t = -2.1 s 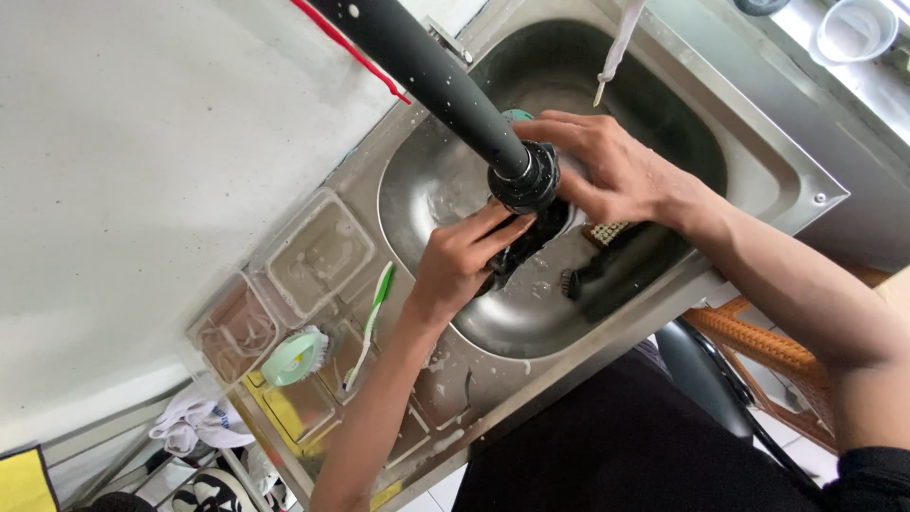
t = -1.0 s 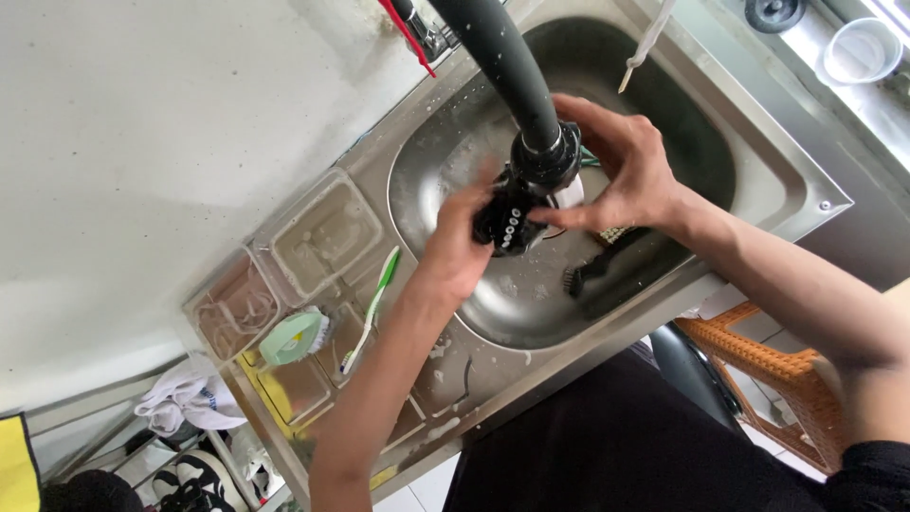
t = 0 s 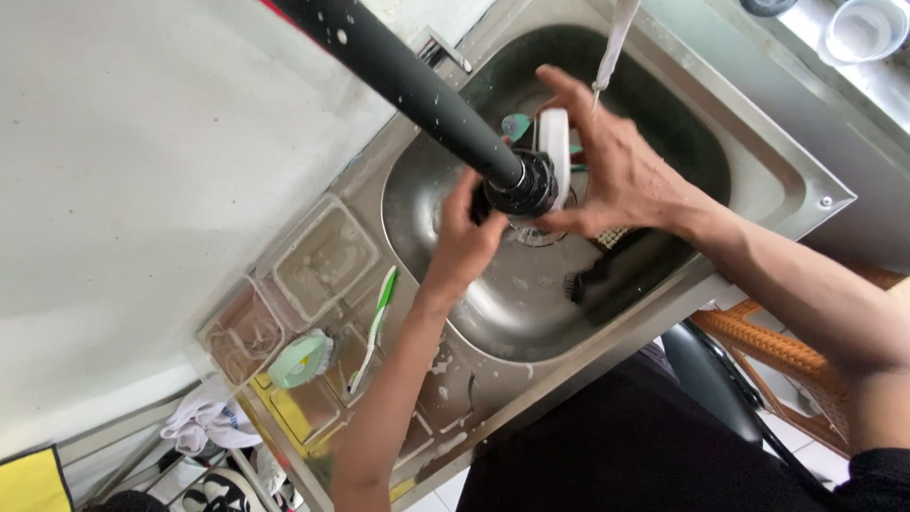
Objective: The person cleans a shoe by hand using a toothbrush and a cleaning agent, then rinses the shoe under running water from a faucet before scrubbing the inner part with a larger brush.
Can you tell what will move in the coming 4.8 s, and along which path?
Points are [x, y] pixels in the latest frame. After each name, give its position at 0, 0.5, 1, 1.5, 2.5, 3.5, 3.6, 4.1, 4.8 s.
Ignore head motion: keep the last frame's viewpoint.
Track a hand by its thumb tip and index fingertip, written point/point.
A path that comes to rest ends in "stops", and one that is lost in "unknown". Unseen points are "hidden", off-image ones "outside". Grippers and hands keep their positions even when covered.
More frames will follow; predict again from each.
black canvas sneaker: [537, 178] [560, 180] [539, 169] [533, 182] [552, 204] [560, 235] [564, 246] [457, 227] [503, 192]
chrome faucet handle: [449, 51] [449, 51] hidden hidden hidden [429, 34] [433, 33] hidden hidden
left hand: [518, 196]/[510, 143] [541, 241]/[525, 208] [533, 248]/[509, 176] [502, 223]/[455, 157] [546, 218]/[543, 216] [606, 276]/[577, 203] [589, 296]/[584, 211] [393, 253]/[396, 221] [408, 213]/[439, 207]
right hand: [536, 214]/[544, 71] [531, 141]/[594, 67] [544, 126]/[581, 104] [551, 135]/[571, 104] [577, 169]/[537, 118] [458, 59]/[483, 62] [515, 149]/[506, 145] [515, 266]/[500, 241] [554, 181]/[527, 183]

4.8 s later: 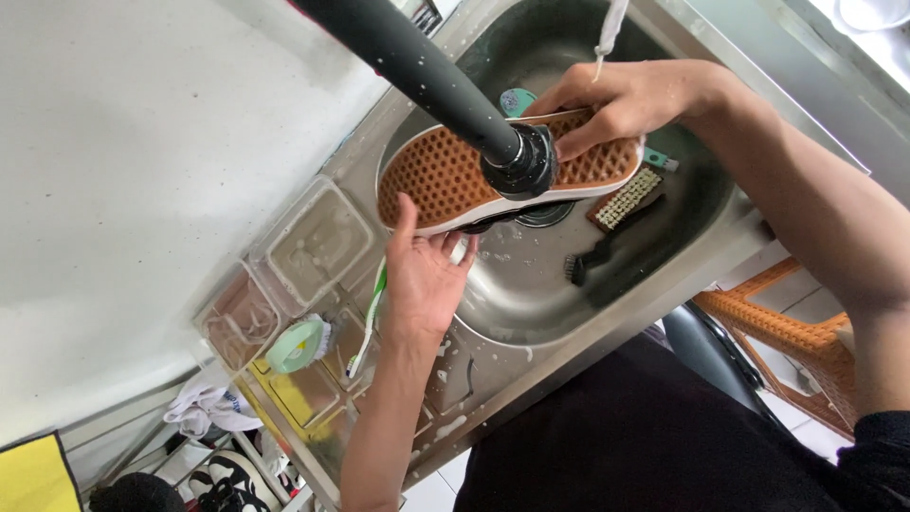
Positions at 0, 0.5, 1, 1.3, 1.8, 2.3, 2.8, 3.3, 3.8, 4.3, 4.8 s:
black canvas sneaker: [500, 174] [480, 199] [463, 214] [462, 212] [465, 228] [429, 223] [421, 199] [395, 209] [410, 212] [472, 227] [472, 219]
left hand: [402, 197]/[435, 191] [409, 220]/[398, 235] [409, 259]/[372, 260] [398, 266]/[360, 282] [411, 264]/[409, 252] [392, 285]/[399, 276] [402, 266]/[429, 251] [351, 256]/[336, 221] [376, 271]/[369, 240] [521, 346]/[510, 355] [467, 335]/[449, 300]
right hand: [555, 161]/[526, 164] [550, 189]/[527, 173] [537, 175]/[527, 163] [524, 134]/[499, 97] [505, 170]/[529, 153] [504, 167]/[460, 111] [479, 159]/[446, 152] [475, 197]/[444, 136] [472, 187]/[448, 130] [540, 125]/[472, 81] [505, 135]/[477, 120]

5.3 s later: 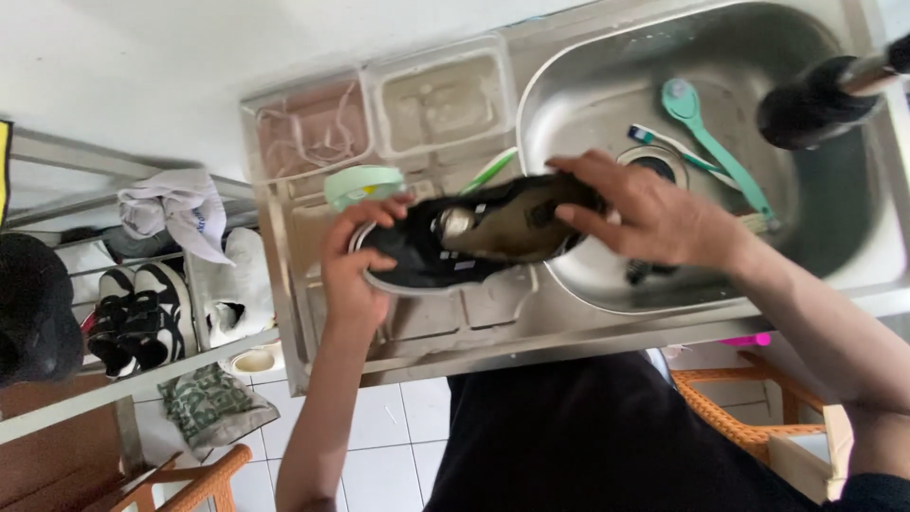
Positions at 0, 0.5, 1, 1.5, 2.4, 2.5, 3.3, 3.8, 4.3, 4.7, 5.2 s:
black canvas sneaker: [476, 235] [439, 268] [443, 270] [449, 263] [458, 261] [454, 261] [479, 266] [491, 253] [489, 245] [479, 253] [470, 254]
long-handled teal brush: [714, 148] [714, 148] [714, 148] [714, 148] [714, 148] [714, 148] [714, 148] [743, 157] [728, 148] [726, 136] [713, 165]
left hand: [391, 266]/[385, 223] [357, 271]/[373, 245] [370, 281]/[375, 247] [430, 310]/[387, 236] [457, 299]/[410, 210] [469, 294]/[433, 214] [502, 267]/[488, 215] [516, 254]/[499, 203] [508, 252]/[491, 202] stops
right hand: [556, 225]/[541, 175] [507, 240]/[505, 219] [532, 271]/[506, 215] [519, 259]/[507, 205] [519, 262]/[492, 204] [520, 261]/[493, 202] [673, 220]/[656, 183] [731, 139]/[740, 136] [718, 141]/[714, 127] [726, 155]/[707, 131] [736, 181]/[700, 146]

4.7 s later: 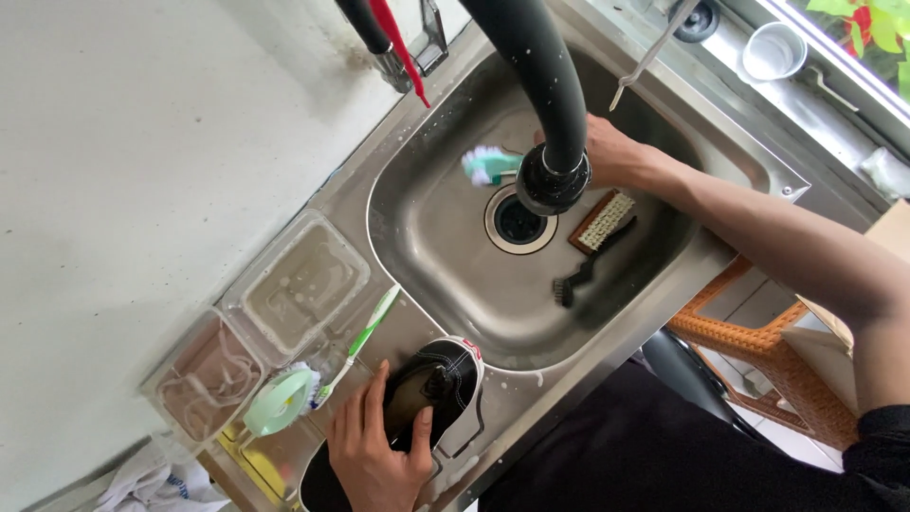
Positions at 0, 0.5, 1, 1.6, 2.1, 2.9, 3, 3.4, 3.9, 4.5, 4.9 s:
black canvas sneaker: [401, 420] [392, 429] [377, 447] [379, 443] [370, 448] [377, 437] [375, 441] [371, 453] [378, 448] [363, 467] [345, 452]
long-handled teal brush: [547, 159] [553, 190] [479, 232] [364, 248] [365, 253] [481, 346] [469, 369] [471, 391] [462, 379] [475, 383] [423, 411]
left hand: [426, 406]/[386, 365] [422, 412]/[384, 370] [417, 416]/[373, 381] [421, 431]/[389, 418] [423, 460]/[391, 442] [419, 471]/[369, 452] [414, 476]/[370, 452] [402, 498]/[356, 478] [387, 496]/[319, 432] [330, 506]/[315, 465] [313, 486]/[333, 454]
right hand: [556, 179]/[529, 169] [576, 198]/[529, 188] [475, 244]/[471, 236] [350, 259]/[354, 260] [353, 273]/[332, 262] [474, 352]/[435, 361] [448, 372]/[415, 381] [430, 415]/[407, 414] [459, 388]/[416, 384] [484, 376]/[429, 399] [408, 407]/[375, 418]

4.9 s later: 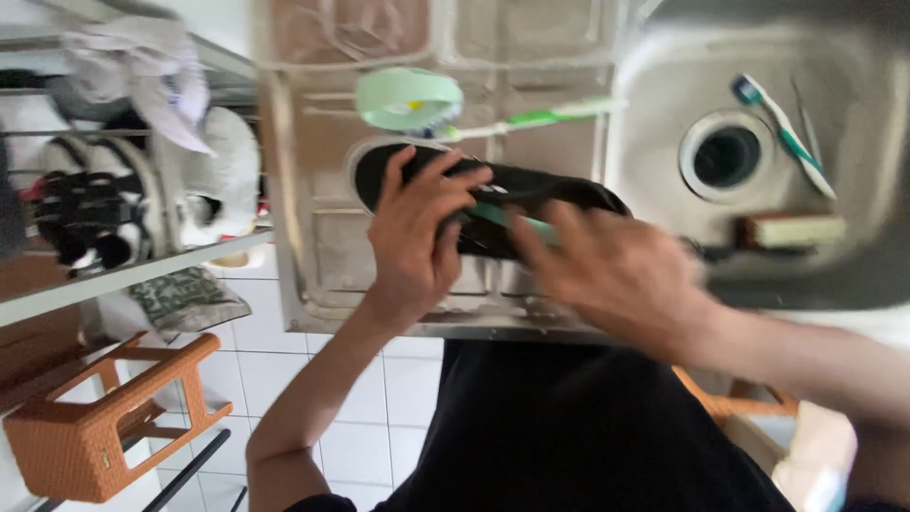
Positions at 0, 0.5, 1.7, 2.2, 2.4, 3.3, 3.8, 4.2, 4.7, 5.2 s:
black canvas sneaker: [491, 206] [490, 195] [479, 190] [479, 187] [482, 186] [473, 201] [485, 204] [476, 197] [487, 204] [499, 203]
long-handled teal brush: [562, 238] [542, 240] [576, 249] [578, 262] [558, 237] [600, 235] [642, 242] [549, 219] [641, 283] [619, 261]
left hand: [444, 208]/[464, 197] [411, 200]/[424, 205] [402, 204]/[420, 203] [405, 192]/[421, 197] [413, 190]/[429, 189] [423, 198]/[445, 169] [430, 200]/[451, 173] [415, 215]/[434, 197] [402, 209]/[421, 198] [420, 198]/[439, 176]
right hand: [570, 222]/[526, 202] [551, 245]/[506, 220] [580, 241]/[527, 216] [606, 264]/[543, 243] [587, 258]/[538, 225] [630, 278]/[585, 218] [645, 277]/[591, 221] [566, 234]/[528, 202] [667, 288]/[594, 244] [621, 288]/[572, 243]

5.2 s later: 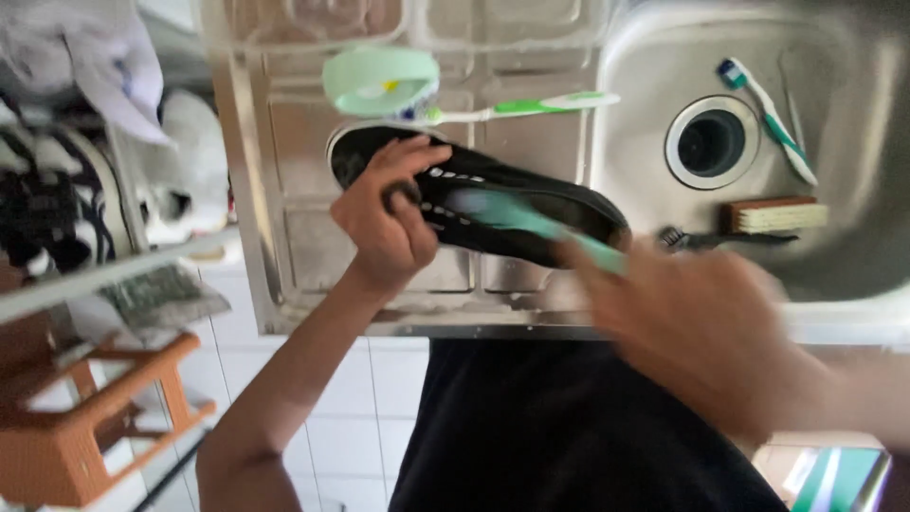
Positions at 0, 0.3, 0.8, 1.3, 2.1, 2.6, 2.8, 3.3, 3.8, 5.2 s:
black canvas sneaker: [479, 199] [480, 197] [476, 204] [473, 200] [477, 211] [505, 255] [536, 299] [589, 259] [570, 246] [544, 269]
long-handled teal brush: [604, 256] [680, 282] [593, 250] [669, 297] [658, 286] [682, 212] [636, 235] [595, 279] [609, 256] [618, 283]
left hand: [393, 196]/[414, 171] [394, 185]/[420, 157] [398, 184]/[426, 153] [390, 178]/[422, 150] [444, 223]/[430, 169] [515, 386]/[452, 251] [555, 408]/[552, 315] [532, 359]/[465, 291] [508, 308]/[454, 229] [489, 309]/[471, 225]
right hand: [607, 283]/[555, 238] [671, 308]/[608, 252] [633, 274]/[538, 235] [656, 304]/[599, 257] [675, 320]/[616, 253] [678, 176]/[652, 178] [637, 207]/[634, 229] [618, 277]/[550, 262] [617, 249]/[553, 249] [642, 267]/[562, 255]

